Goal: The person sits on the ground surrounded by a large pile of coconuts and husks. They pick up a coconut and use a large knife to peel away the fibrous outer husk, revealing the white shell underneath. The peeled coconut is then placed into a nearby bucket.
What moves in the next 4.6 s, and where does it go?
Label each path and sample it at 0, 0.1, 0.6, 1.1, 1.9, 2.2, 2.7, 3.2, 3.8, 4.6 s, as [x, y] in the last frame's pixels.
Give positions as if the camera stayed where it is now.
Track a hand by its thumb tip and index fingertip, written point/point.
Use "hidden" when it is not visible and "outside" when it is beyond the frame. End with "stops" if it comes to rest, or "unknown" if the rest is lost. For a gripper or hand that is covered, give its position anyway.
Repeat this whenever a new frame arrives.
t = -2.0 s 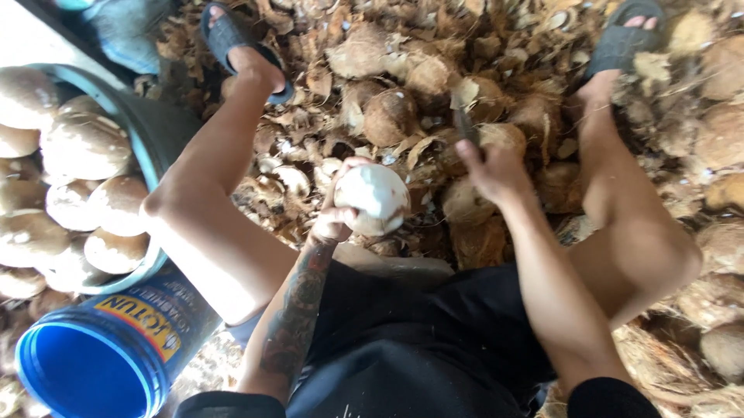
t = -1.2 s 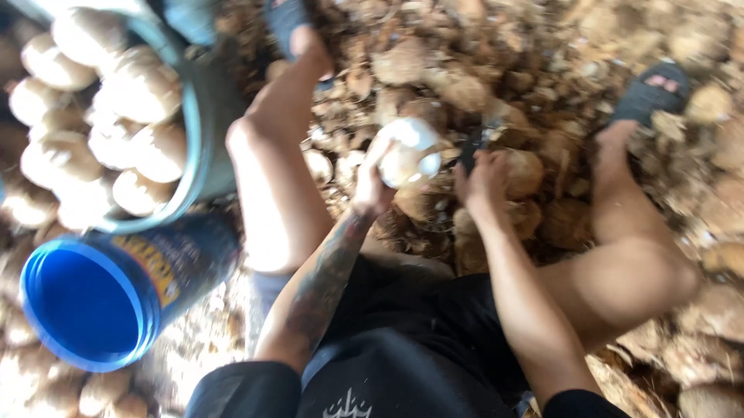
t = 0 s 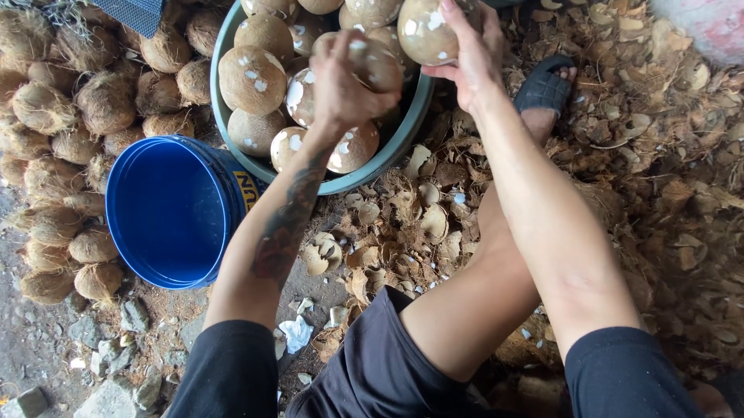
peeled coconut with a large white patch: [367, 66] [338, 53] [320, 26] [389, 6] stops
large curved knife: hidden hidden hidden hidden outside [639, 405] outside outside outside outside
peeled brown coconut with white spots: [435, 28] [421, 30] [416, 34] [429, 41] stops
fibrous brown coconut: [534, 379] [534, 379] [534, 379] [534, 379] [534, 379] [534, 379] [534, 379] [545, 391] [560, 299] [565, 292]
left hand: [389, 97]/[361, 38] [368, 76]/[326, 24] [330, 37]/[301, 6] [399, 54]/[387, 17] [558, 307]/[556, 281] [551, 368]/[539, 285] [547, 381]/[578, 340] [528, 417]/[573, 388] [558, 346]/[601, 294] [556, 330]/[604, 285]
right hand: [446, 9]/[462, 2] [434, 7]/[451, 2] [435, 18]/[454, 8] [571, 58]/[572, 46] outside/[587, 415] [547, 398]/[572, 401] outside outside outside [538, 404]/[536, 415]

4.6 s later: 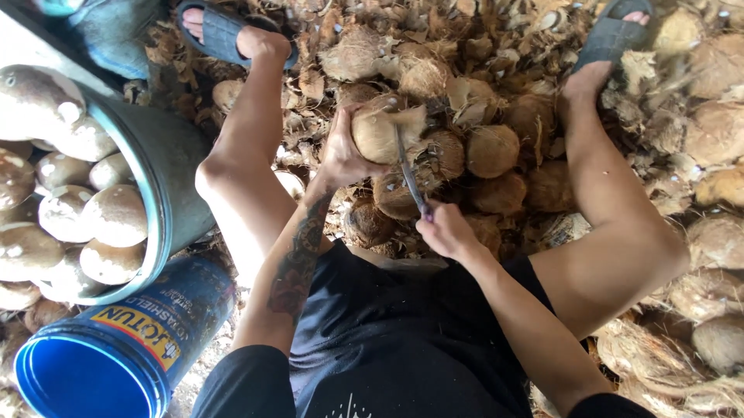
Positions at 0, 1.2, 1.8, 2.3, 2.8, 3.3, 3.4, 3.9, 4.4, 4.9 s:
large curved knife: [409, 174] [419, 185] [445, 133] [465, 93] [465, 93] [465, 93] [465, 93] [445, 110] [417, 110] [327, 197]
fibrous brown coconut: [378, 135] [374, 141] [356, 138] [375, 159] [384, 158] [353, 147] [358, 148] [346, 157] [345, 173] [335, 165]
pale tuft of coconut husk: hidden [420, 151] [420, 151] [418, 128] [474, 90] [590, 14] [552, 40] hidden hidden hidden
left hand: [383, 167]/[363, 106] [388, 175]/[357, 107] [377, 152]/[341, 118] [377, 183]/[365, 134] [372, 156]/[385, 129] [344, 145]/[364, 128] [345, 143]/[366, 128] [333, 139]/[357, 132] [317, 142]/[341, 142] [315, 142]/[336, 140]
right hand: [422, 226]/[431, 234] [416, 232]/[422, 240] [438, 175]/[451, 164] [393, 152]/[410, 140] [435, 104]/[432, 114] [583, 30]/[587, 23] [570, 51]/[556, 44] [443, 147]/[457, 161] [425, 172]/[441, 171] [380, 266]/[386, 265]

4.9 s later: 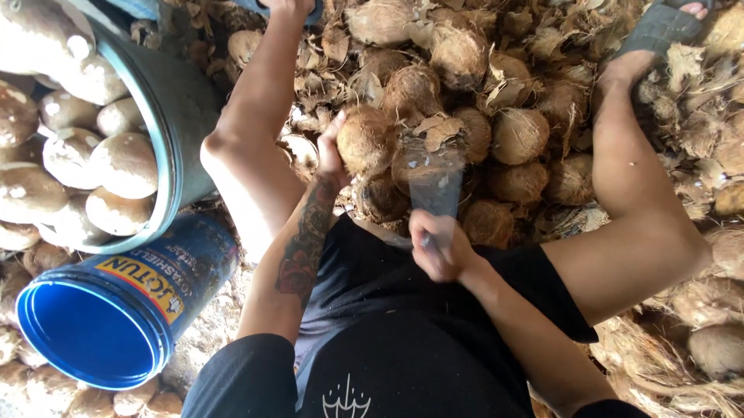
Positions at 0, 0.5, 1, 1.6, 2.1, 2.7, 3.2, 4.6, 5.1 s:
large curved knife: [434, 192] [474, 275] outside outside [510, 268] [510, 245] [462, 233] [606, 293] [490, 252]
fibrous brown coconut: [365, 140] [371, 147] [372, 148] [374, 148] [382, 156] [388, 159] [373, 157] [366, 140] [378, 151]
left hand: [345, 114]/[364, 114] [355, 114]/[372, 113] [351, 116]/[365, 118] [358, 119]/[371, 118] [371, 130]/[384, 123] [374, 128]/[386, 133] [353, 113]/[373, 108] [335, 111]/[363, 110] [354, 120]/[377, 121]
right hand: [410, 251]/[416, 250] [409, 264]/[415, 264] [424, 291]/[434, 302] [419, 281]/[429, 287] [423, 308]/[435, 309] [424, 273]/[434, 282] [426, 255]/[434, 261] [432, 271]/[440, 293] [423, 274]/[433, 283]

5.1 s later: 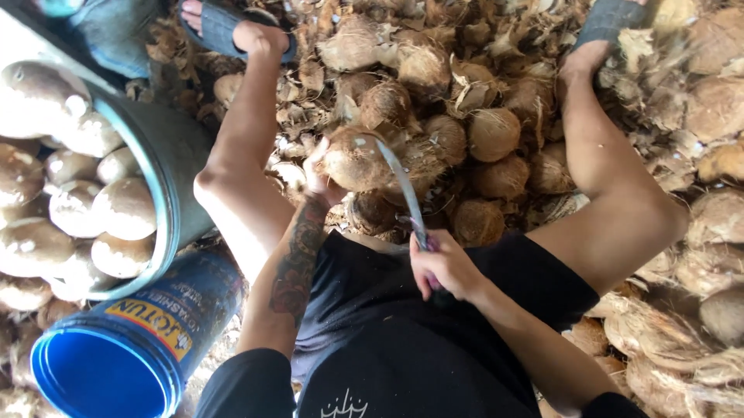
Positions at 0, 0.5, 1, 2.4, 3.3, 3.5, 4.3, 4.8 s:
large curved knife: [408, 195] [418, 187] [389, 186] [416, 198] [530, 207] [407, 188] [395, 198] [405, 199]
right hand: [410, 267]/[420, 274] [417, 241]/[420, 245] [407, 243]/[419, 251] [417, 245]/[427, 259] [422, 261]/[430, 267] [407, 239]/[416, 248] [408, 256]/[416, 264] [410, 250]/[417, 256]

